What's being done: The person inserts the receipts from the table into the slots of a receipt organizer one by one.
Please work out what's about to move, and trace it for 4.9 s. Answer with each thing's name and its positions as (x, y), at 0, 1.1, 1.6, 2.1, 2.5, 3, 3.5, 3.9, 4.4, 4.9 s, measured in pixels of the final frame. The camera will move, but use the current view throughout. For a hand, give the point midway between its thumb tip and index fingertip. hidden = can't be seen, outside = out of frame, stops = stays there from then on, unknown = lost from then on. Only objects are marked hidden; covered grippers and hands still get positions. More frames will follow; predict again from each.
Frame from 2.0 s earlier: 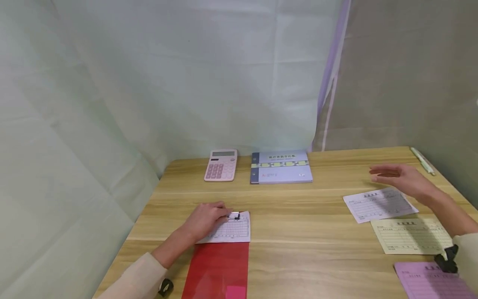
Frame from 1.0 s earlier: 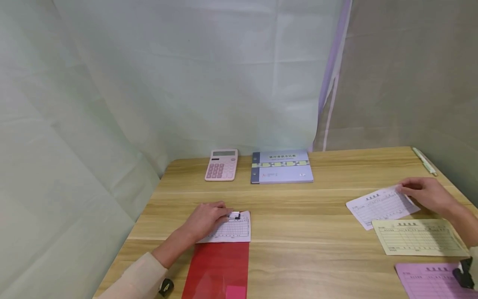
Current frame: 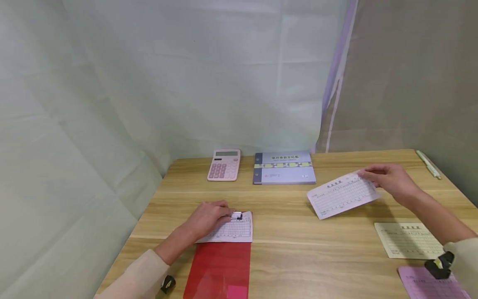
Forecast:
white receipt: (344, 195) (245, 236) (242, 234) (240, 236) (232, 231) (226, 242) (225, 239) (224, 240) (224, 240) (224, 233)
right hand: (353, 172) (257, 218) (253, 217) (252, 219) (246, 220) (239, 226) stops

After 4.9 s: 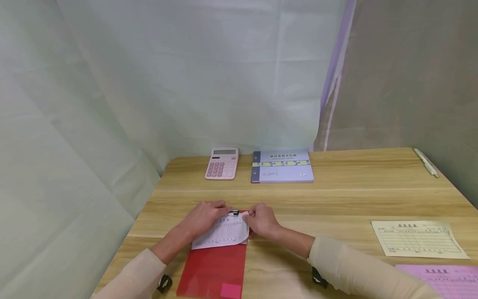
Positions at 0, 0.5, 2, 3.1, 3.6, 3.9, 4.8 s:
right hand: (237, 221) (235, 220) (234, 222) (236, 220) (237, 223) (247, 217) (340, 190)

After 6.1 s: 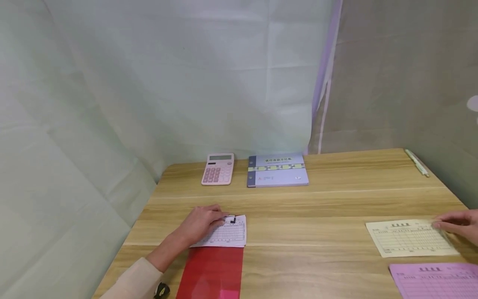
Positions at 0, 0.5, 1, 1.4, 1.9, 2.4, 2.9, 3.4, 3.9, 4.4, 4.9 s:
yellow receipt: hidden (378, 220) (320, 228) (306, 234) (282, 224) (239, 244) (220, 240) (220, 240) (219, 238) (220, 234) (221, 234)

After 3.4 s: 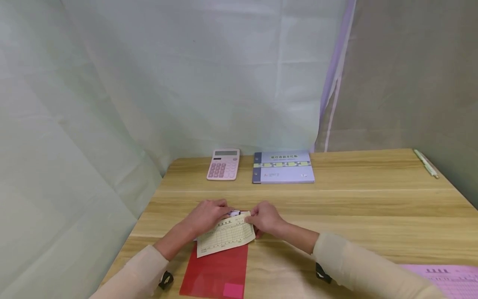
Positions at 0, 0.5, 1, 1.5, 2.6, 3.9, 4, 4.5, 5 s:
right hand: (241, 223) (241, 222) (240, 222) (240, 221) (239, 220) (238, 225) (238, 225) (243, 222) (295, 193)

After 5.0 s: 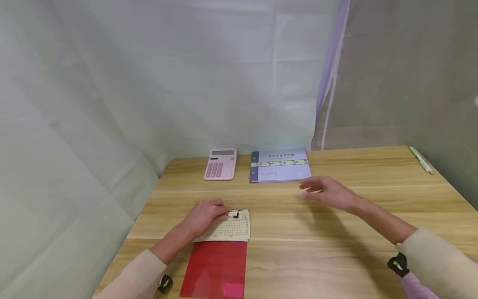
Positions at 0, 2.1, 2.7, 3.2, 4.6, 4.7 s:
pink receipt: (417, 288) hidden (340, 222) (328, 224) (330, 218) (327, 217)

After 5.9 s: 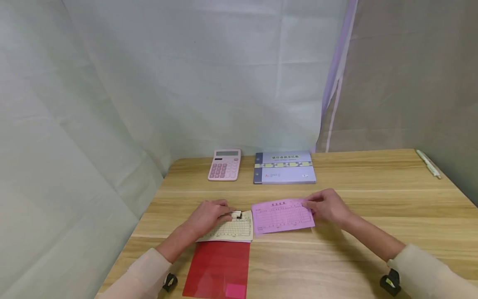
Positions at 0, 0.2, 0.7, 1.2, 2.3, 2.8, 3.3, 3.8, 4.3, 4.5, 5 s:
pink receipt: (282, 216) (272, 207) (239, 235) (231, 236) (228, 237) (225, 239) (225, 237) (226, 232) (227, 229) stops
right hand: (296, 205) (287, 198) (252, 218) (242, 221) stops

